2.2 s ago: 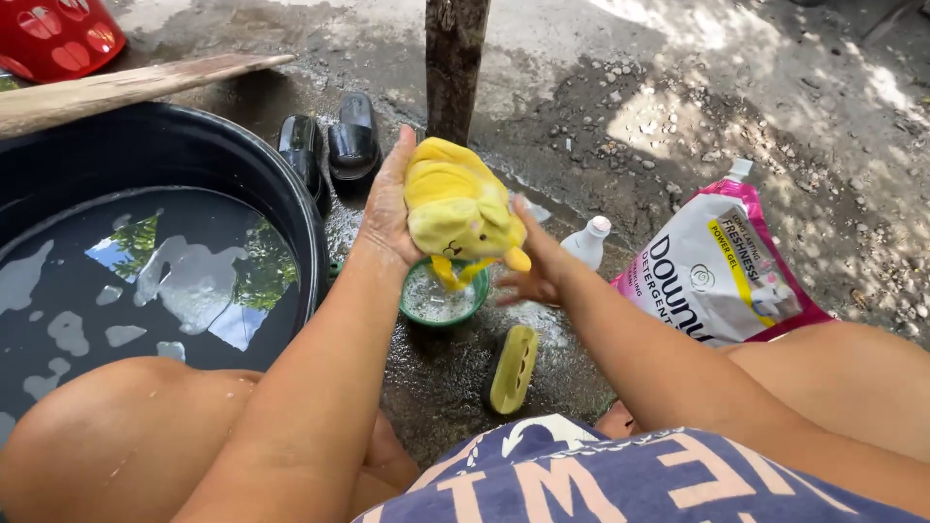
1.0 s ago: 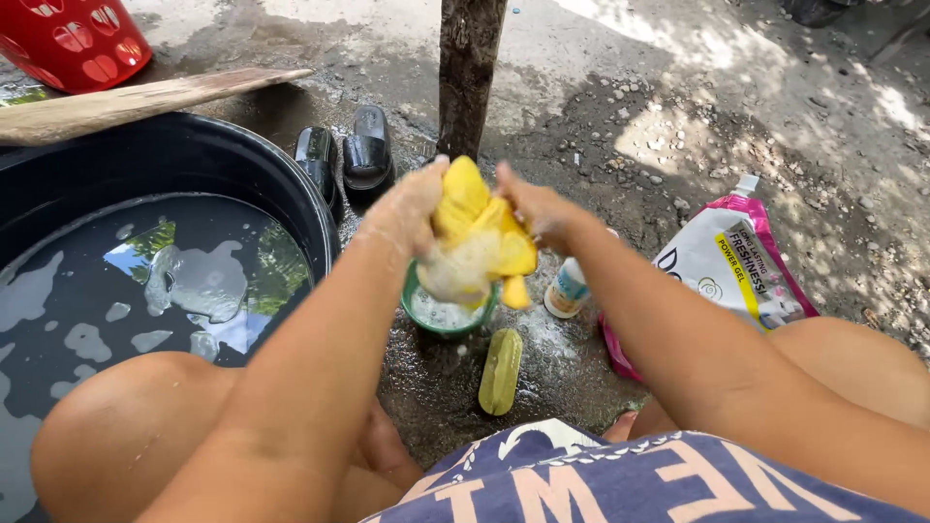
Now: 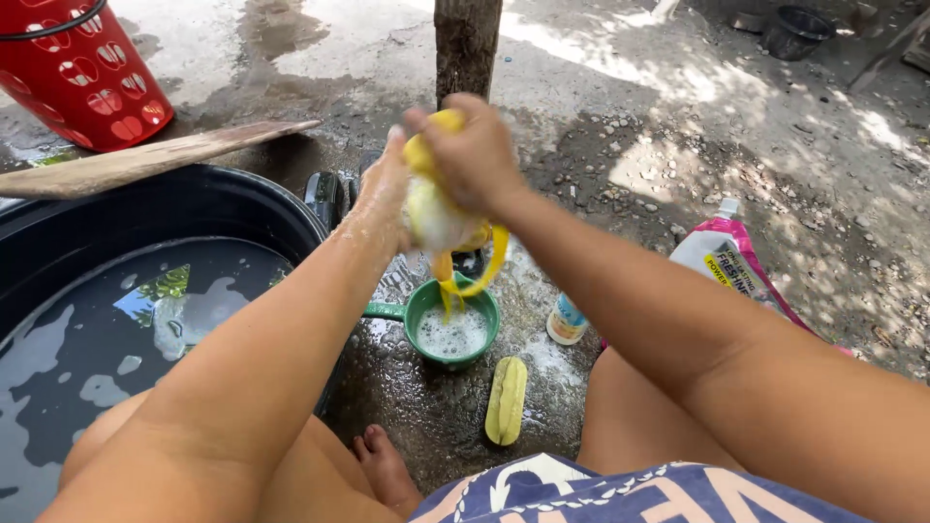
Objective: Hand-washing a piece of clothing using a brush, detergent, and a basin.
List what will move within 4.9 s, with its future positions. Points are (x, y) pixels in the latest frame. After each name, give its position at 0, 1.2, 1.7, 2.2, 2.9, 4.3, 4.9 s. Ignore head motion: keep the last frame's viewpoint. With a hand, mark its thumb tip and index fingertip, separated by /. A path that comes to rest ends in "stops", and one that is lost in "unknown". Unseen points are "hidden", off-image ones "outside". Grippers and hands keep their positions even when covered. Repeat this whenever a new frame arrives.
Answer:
yellow plush fabric item with straps: (448, 203) (407, 216) (408, 240) (431, 298) (440, 214) (429, 259) (436, 232)
left hand: (401, 131)/(432, 153) (381, 157)/(395, 147) (351, 162)/(391, 164) (403, 198)/(422, 207) (401, 153)/(409, 156) (392, 172)/(424, 168) (425, 184)/(444, 187)
right hand: (408, 116)/(434, 136) (418, 174)/(416, 162) (382, 160)/(382, 155) (380, 199)/(378, 189) (457, 139)/(443, 145) (364, 192)/(387, 174) (426, 176)/(442, 175)

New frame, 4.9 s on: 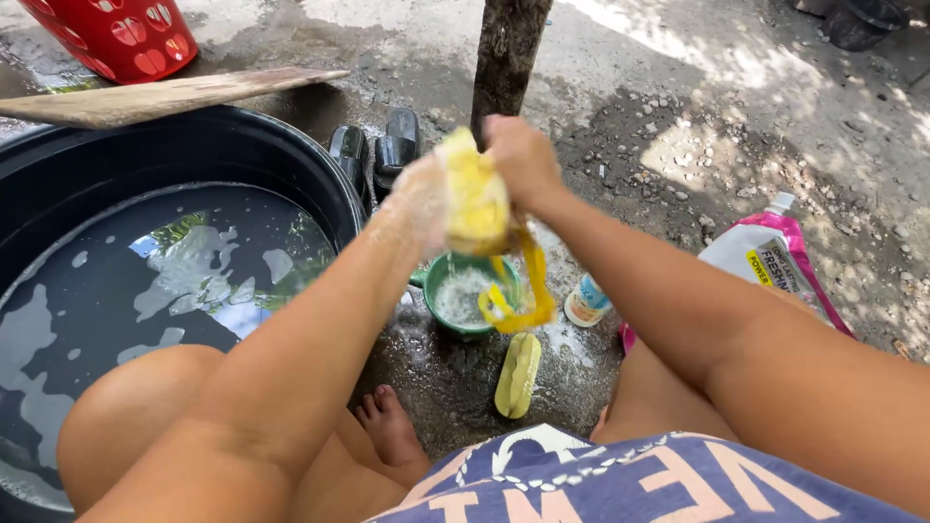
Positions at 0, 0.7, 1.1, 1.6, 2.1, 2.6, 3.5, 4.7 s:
yellow plush fabric item with straps: (477, 203) (373, 96) (429, 141) (494, 237) (487, 188) (476, 211) (455, 258) (466, 172)
left hand: (472, 152)/(490, 156) (280, 31)/(341, 10) (348, 94)/(448, 85) (448, 161)/(481, 158) (465, 138)/(495, 144) (450, 167)/(467, 191) (434, 182)/(453, 190) (444, 86)/(460, 94)
right hand: (473, 143)/(488, 144) (504, 206)/(493, 202) (475, 104)/(449, 84) (451, 133)/(465, 166) (513, 162)/(526, 156) (478, 147)/(473, 138) (441, 203)/(442, 190) (496, 118)/(493, 127)

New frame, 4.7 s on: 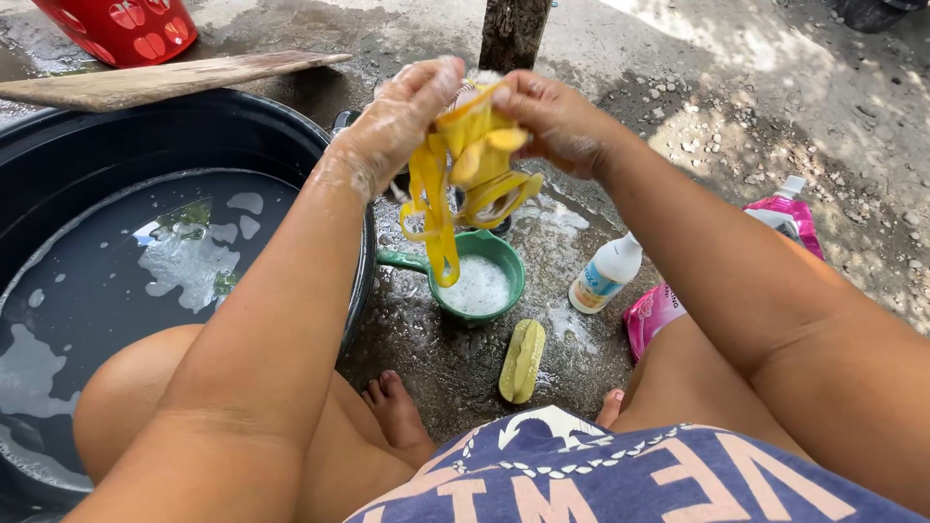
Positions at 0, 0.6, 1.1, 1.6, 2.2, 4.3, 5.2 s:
yellow plush fabric item with straps: (465, 153) (484, 221) (504, 251) (486, 192) (478, 180) (457, 163) (460, 184)
white plastic bottle with blue label: (606, 273) (606, 273) (606, 273) (606, 273) (619, 159) hidden (597, 274)
left hand: (441, 59)/(458, 69) (470, 63)/(493, 95) (442, 147)/(486, 149) (475, 122)/(491, 129) (458, 129)/(479, 119) (415, 111)/(400, 85) (443, 107)/(452, 99)
right hand: (496, 94)/(493, 104) (438, 101)/(454, 147) (441, 146)/(460, 166) (606, 220)/(677, 205) (580, 197)/(609, 133) unknown

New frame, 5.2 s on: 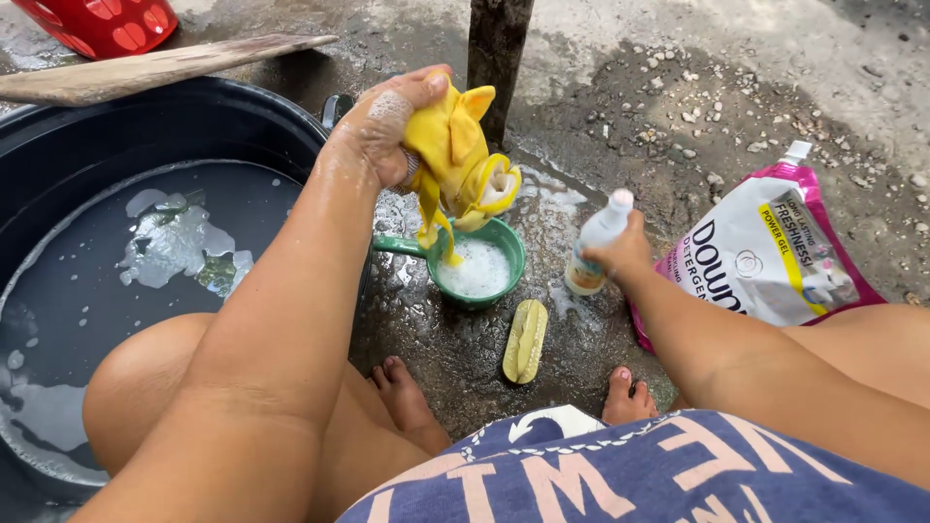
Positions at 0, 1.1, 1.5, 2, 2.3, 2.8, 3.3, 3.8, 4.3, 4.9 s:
yellow plush fabric item with straps: (458, 153) (512, 145) (499, 138) (481, 138) (473, 136) (470, 210) (478, 225) (464, 278) (494, 214) (426, 152)
yellow-green scrub brush: (525, 341) (525, 341) (525, 341) (525, 341) (525, 341) (525, 341) (525, 341) (504, 343) (518, 345) (484, 173)
white plastic bottle with blue label: (597, 244) (591, 274) stops
left hand: (438, 71)/(448, 63) (471, 53)/(503, 94) (457, 92)/(472, 99) (461, 83)/(477, 91) (460, 97)/(474, 90) (417, 139)/(449, 145) (465, 154)/(482, 174) (455, 252)/(461, 276) (464, 179)/(486, 181) (390, 113)/(434, 109)
right hand: (583, 251)/(624, 213) (539, 68)/(504, 101) (546, 68)/(505, 103) (528, 67)/(487, 89) (536, 89)/(486, 112) (439, 131)/(452, 142) (537, 206)/(544, 214) (507, 325)/(544, 334) (500, 330)/(520, 329) (462, 174)/(468, 111)

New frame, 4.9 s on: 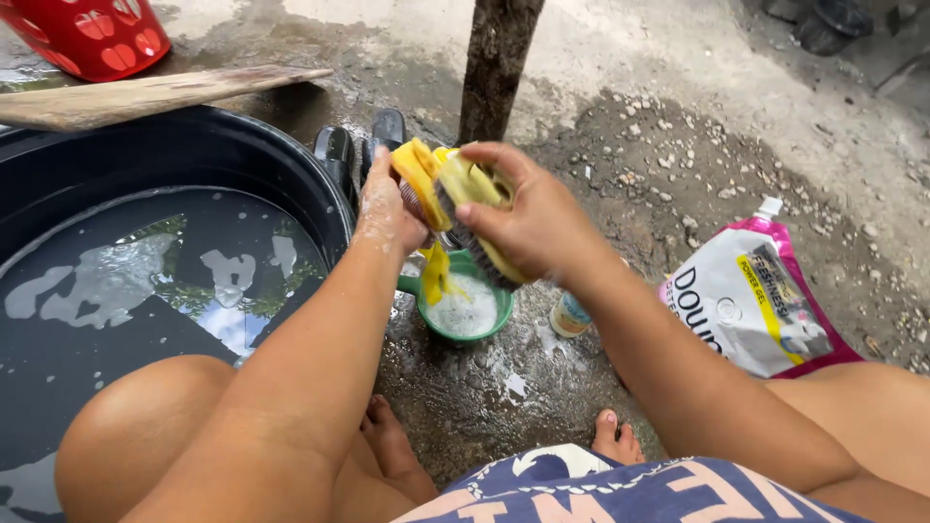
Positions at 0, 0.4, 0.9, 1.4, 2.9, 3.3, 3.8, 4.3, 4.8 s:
yellow plush fabric item with straps: (418, 186) (453, 259) (464, 172) (433, 219) (473, 247) (488, 242) (480, 171) (473, 150) (468, 164)
yellow-green scrub brush: (480, 215) (411, 166) (430, 213) (460, 257) (468, 170) (468, 157) (426, 193) (489, 227) (520, 137)
left hand: (384, 147)/(428, 144) (404, 157)/(447, 158) (384, 137)/(411, 148) (381, 159)/(383, 182) (439, 175)/(461, 180) (449, 155)/(478, 155) (405, 131)/(425, 138) (410, 83)/(423, 98) (419, 111)/(454, 113)
right hand: (457, 214)/(464, 154) (406, 175)/(410, 123) (423, 224)/(429, 160) (457, 285)/(459, 233) (446, 173)/(469, 131) (444, 156)/(467, 107) (420, 212)/(431, 155) (515, 139)/(484, 165) (501, 160)/(505, 148)

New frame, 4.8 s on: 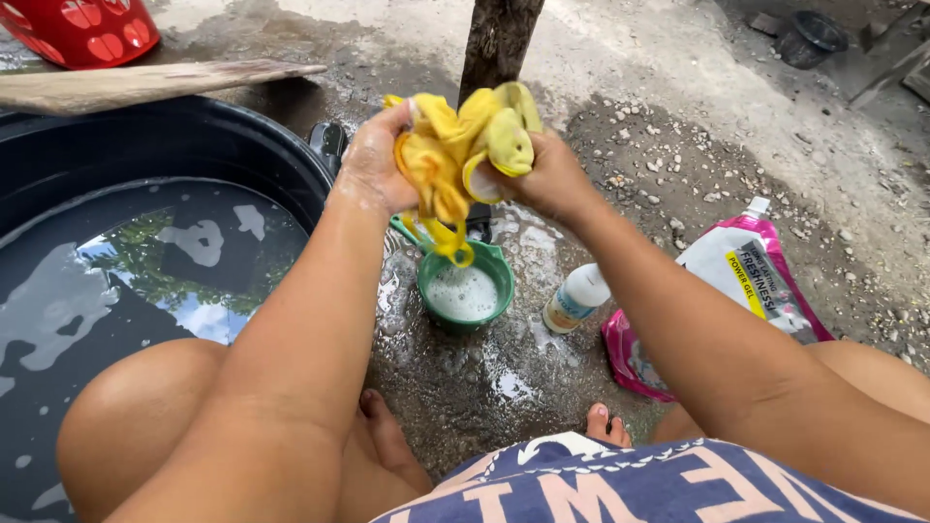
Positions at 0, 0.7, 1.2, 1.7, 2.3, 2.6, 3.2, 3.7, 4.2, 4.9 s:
yellow plush fabric item with straps: (458, 153) (437, 130) (464, 145) (465, 140) (438, 138) (480, 131) (532, 161) (619, 126) (638, 152) (593, 183)
yellow-green scrub brush: (516, 116) (482, 203) (484, 214) (492, 210) (531, 60) (498, 220) (535, 222) (677, 115) (729, 129) (675, 156)
left hand: (408, 96)/(444, 100) (397, 103)/(434, 94) (409, 100)/(444, 97) (406, 90)/(434, 89) (420, 94)/(448, 87) (419, 76)/(457, 70) (481, 110)/(495, 114) (394, 53)/(412, 73) (353, 44)/(374, 70) (393, 48)/(409, 69)
right hand: (492, 148)/(495, 138) (464, 218)/(475, 190) (472, 213)/(482, 191) (474, 219)/(483, 202) (501, 101)/(517, 80) (487, 239)/(499, 223) (581, 172)/(554, 153) (675, 152)/(661, 109) (725, 137)/(694, 113) (656, 153)/(636, 135)

